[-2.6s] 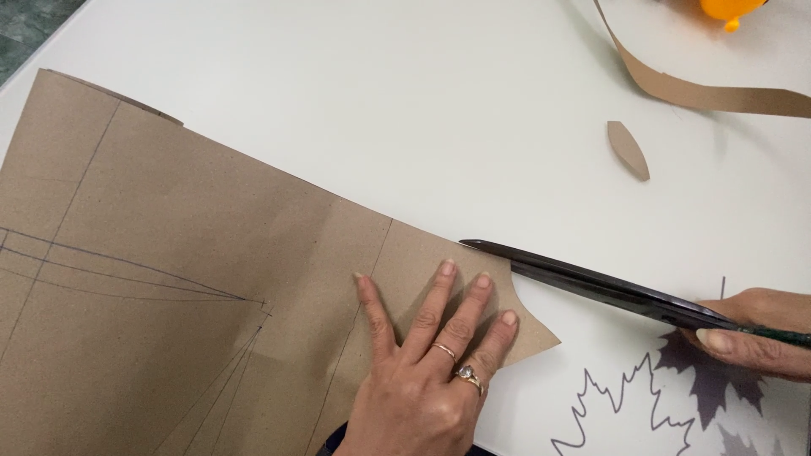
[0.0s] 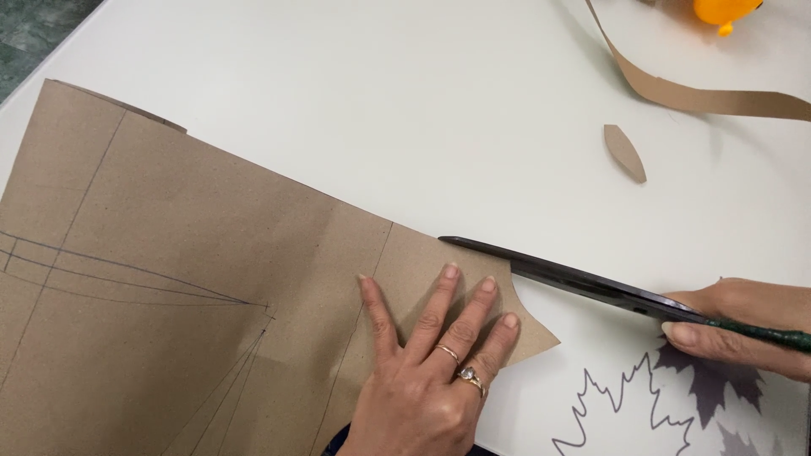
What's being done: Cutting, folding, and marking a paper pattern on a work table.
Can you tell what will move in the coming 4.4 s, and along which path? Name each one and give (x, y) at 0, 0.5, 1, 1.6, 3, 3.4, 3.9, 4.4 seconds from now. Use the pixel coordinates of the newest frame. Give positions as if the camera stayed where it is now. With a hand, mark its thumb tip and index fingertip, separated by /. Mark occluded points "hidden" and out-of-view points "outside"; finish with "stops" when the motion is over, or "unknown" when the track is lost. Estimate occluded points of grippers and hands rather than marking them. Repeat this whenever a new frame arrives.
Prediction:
large black scissors with green handles: hidden (639, 287) (624, 184) (624, 104) stops
large brown paper pattern with pen lines: (133, 310) (133, 310) (133, 310) (133, 310) (359, 246) (412, 319) (463, 349) (434, 298)
left hand: (486, 360)/(519, 315) (492, 355)/(523, 317) (488, 356)/(503, 319) (648, 269)/(628, 249) (204, 284)/(237, 241) (317, 334)/(276, 258) (373, 250)/(425, 225) (88, 207)/(263, 161)

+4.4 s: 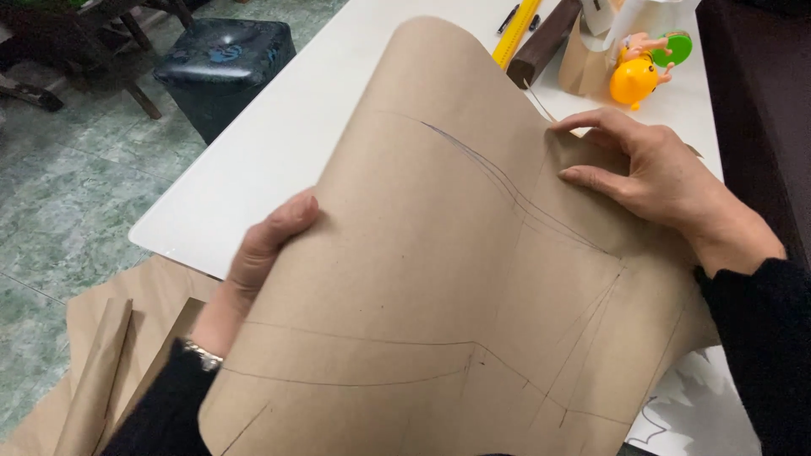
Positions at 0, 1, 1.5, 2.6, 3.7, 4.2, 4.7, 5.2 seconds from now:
large brown paper pattern with pen lines: (456, 253) (473, 250) (461, 245) (435, 250) (448, 233) (444, 226) (443, 227) (431, 226)
left hand: (320, 206)/(369, 194) (348, 195)/(336, 182) (320, 199)/(309, 171) (443, 334)/(440, 280) (564, 380)/(518, 305) (524, 397)/(539, 349) (494, 370)/(510, 353) (487, 352)/(502, 328)
right hand: (566, 178)/(557, 132) (380, 280)/(362, 233) (372, 274)/(356, 228) (524, 342)/(476, 272) (577, 336)/(513, 263) (574, 339)/(509, 263) (565, 340)/(505, 264) (572, 352)/(498, 275)

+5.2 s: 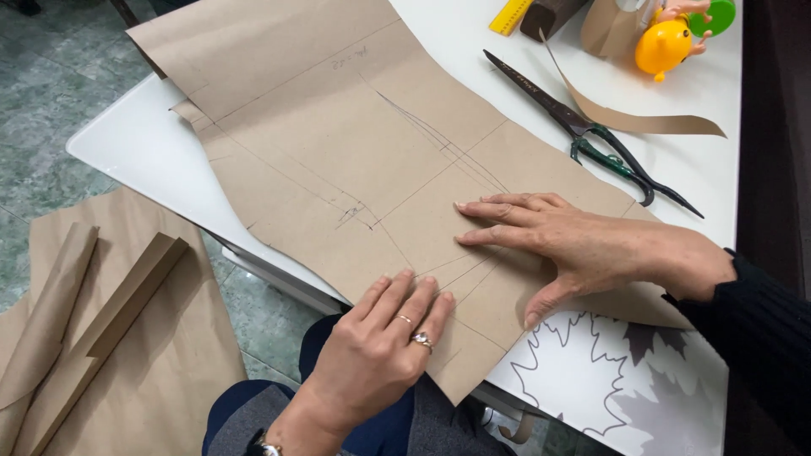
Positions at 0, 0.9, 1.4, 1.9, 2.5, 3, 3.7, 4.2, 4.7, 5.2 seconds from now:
left hand: (426, 319)/(449, 295) (390, 341)/(423, 313) (381, 337)/(415, 313) (374, 321)/(410, 297) (356, 322)/(403, 284) (360, 332)/(402, 291) (384, 320)/(408, 305) (394, 331)/(412, 299) (411, 329)/(413, 298) (420, 334)/(416, 298)
right hand: (524, 331)/(458, 238) (550, 303)/(493, 232) (523, 292)/(476, 233) (512, 285)/(475, 239) (488, 301)/(449, 256) (477, 301)/(445, 271) (447, 326)/(415, 302) (444, 324)/(414, 303) (447, 329)/(413, 297) (439, 319)/(417, 305)

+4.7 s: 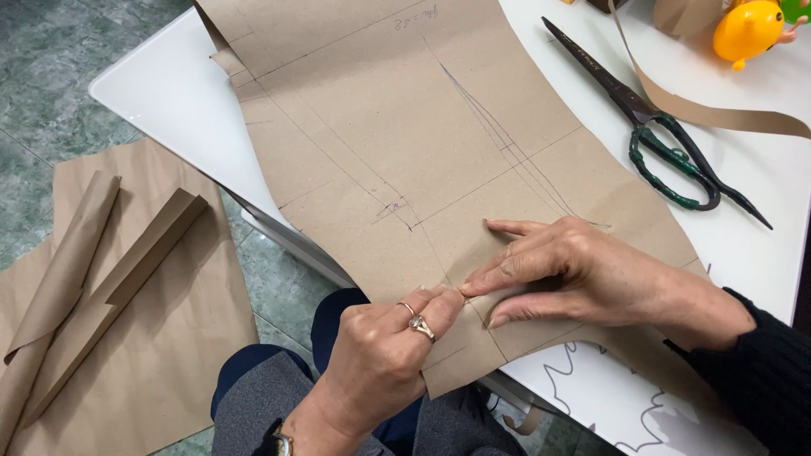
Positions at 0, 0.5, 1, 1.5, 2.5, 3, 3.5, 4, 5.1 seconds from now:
large brown paper pattern with pen lines: (450, 162) (452, 163) (457, 168) (461, 169) (474, 159) (470, 148) (470, 148) (469, 144) (467, 115)
left hand: (455, 324)/(460, 290) (464, 329)/(463, 291) (467, 337)/(466, 291) (426, 367)/(472, 308) (452, 373)/(401, 276) (426, 358)/(387, 298) (443, 360)/(376, 295) (479, 335)/(456, 265) (495, 321)/(466, 220)
right hand: (496, 328)/(461, 290) (489, 317)/(465, 299) (487, 321)/(463, 302) (493, 326)/(469, 313) (572, 341)/(524, 253) (559, 326)/(519, 239) (555, 318)/(518, 236) (578, 333)/(529, 233) (652, 269)/(618, 213)

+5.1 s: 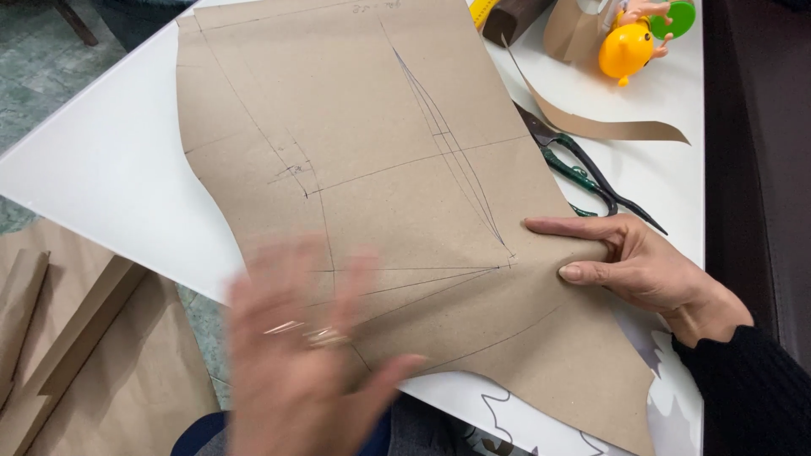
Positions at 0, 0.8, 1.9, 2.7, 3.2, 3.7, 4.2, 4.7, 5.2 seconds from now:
large brown paper pattern with pen lines: (376, 152) (376, 174) (364, 171) (359, 169) (359, 169) (362, 169) (364, 168) (362, 159) (360, 156)
left hand: (416, 353)/(363, 262) (470, 313)/(436, 283) (449, 404)/(427, 263) (431, 326)/(411, 262) (434, 322)/(410, 266) (443, 330)/(411, 264) (444, 334)/(409, 265) (441, 320)/(410, 256) (428, 309)/(415, 249)
right hand: (560, 277)/(528, 227) (547, 265)/(529, 228) (523, 353)/(471, 255) (473, 285)/(452, 245) (473, 266)/(453, 247) (478, 266)/(455, 254) (478, 261)/(457, 260) (488, 306)/(445, 253) (479, 286)/(445, 241)

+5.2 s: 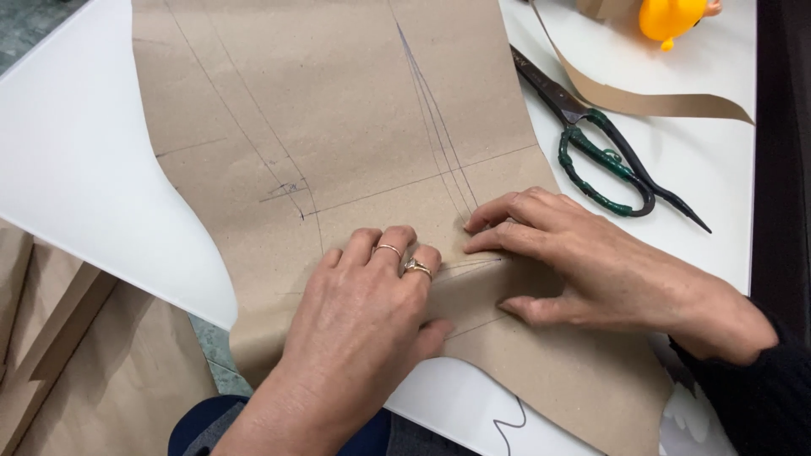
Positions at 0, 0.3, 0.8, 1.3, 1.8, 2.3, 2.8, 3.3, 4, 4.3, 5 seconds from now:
left hand: (441, 328)/(428, 260) (441, 309)/(424, 263) (435, 306)/(423, 273) (438, 334)/(427, 261) (467, 368)/(430, 261) (447, 311)/(424, 263) (452, 317)/(428, 266) (449, 325)/(428, 264) (454, 329)/(426, 276) (455, 328)/(428, 278) (463, 302)/(435, 277)
right hand: (503, 309)/(464, 255) (495, 286)/(476, 254) (510, 315)/(471, 256) (505, 299)/(467, 243) (546, 342)/(477, 251) (505, 276)/(482, 236) (508, 264)/(483, 241) (512, 265)/(482, 246) (509, 264)/(485, 251) (508, 263)/(487, 253) (505, 271)/(486, 256)

